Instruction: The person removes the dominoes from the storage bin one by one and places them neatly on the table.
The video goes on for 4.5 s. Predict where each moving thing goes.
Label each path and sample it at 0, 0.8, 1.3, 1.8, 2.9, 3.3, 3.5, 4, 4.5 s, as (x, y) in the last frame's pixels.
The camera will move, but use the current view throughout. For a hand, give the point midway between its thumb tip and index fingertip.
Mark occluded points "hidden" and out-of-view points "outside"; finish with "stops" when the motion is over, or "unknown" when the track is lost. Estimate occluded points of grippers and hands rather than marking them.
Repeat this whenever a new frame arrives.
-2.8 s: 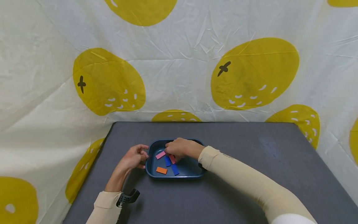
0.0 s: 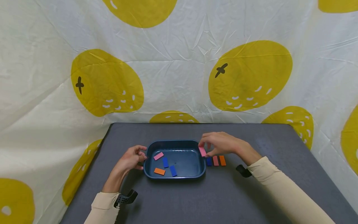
pink domino: (202, 151) (216, 155) (223, 157) (228, 158) stops
right hand: (206, 154) (220, 156) (228, 158) (232, 159) (233, 162) (233, 160) (234, 157) (222, 152) (207, 150)

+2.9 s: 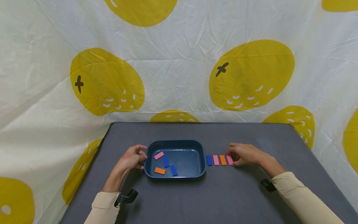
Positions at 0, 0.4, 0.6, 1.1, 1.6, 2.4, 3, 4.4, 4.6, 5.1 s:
right hand: (234, 161) (234, 160) (234, 157) (223, 152) (207, 149) (189, 151) (181, 158) (175, 168) stops

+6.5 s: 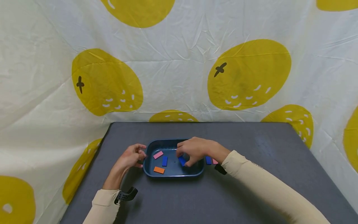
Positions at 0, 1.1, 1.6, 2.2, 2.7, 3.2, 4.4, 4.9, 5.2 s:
blue domino: (182, 161) (197, 153) (206, 152) (219, 151) (228, 153) (234, 156) (235, 159) stops
right hand: (184, 163) (200, 156) (209, 154) (223, 154) (232, 155) (238, 157) (238, 160) (235, 156) (227, 155)

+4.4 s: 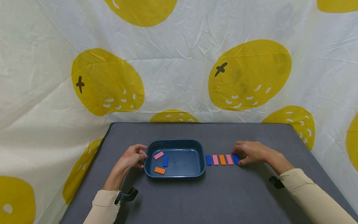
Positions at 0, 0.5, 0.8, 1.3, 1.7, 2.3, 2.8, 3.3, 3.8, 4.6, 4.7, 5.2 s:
right hand: (239, 160) (236, 156) (228, 155) (214, 152) (204, 150) (190, 150) (182, 152) (175, 157) (171, 161) stops

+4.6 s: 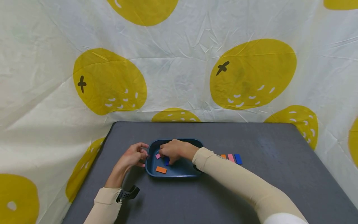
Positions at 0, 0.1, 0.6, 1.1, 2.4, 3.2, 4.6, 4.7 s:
blue domino: (167, 161) (167, 161) (168, 160) (170, 158) (184, 153) (201, 148) (238, 155) (241, 157)
right hand: (168, 163) (169, 163) (169, 161) (172, 161) (187, 155) (204, 151) (241, 156) (244, 158)

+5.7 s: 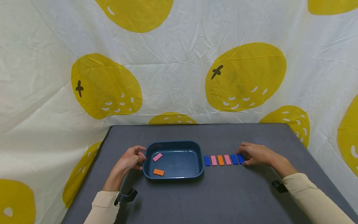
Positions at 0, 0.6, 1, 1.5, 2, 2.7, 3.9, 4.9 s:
right hand: (244, 160) (237, 154) (226, 152) (207, 153) (192, 155) (174, 162) (163, 174) (164, 172)

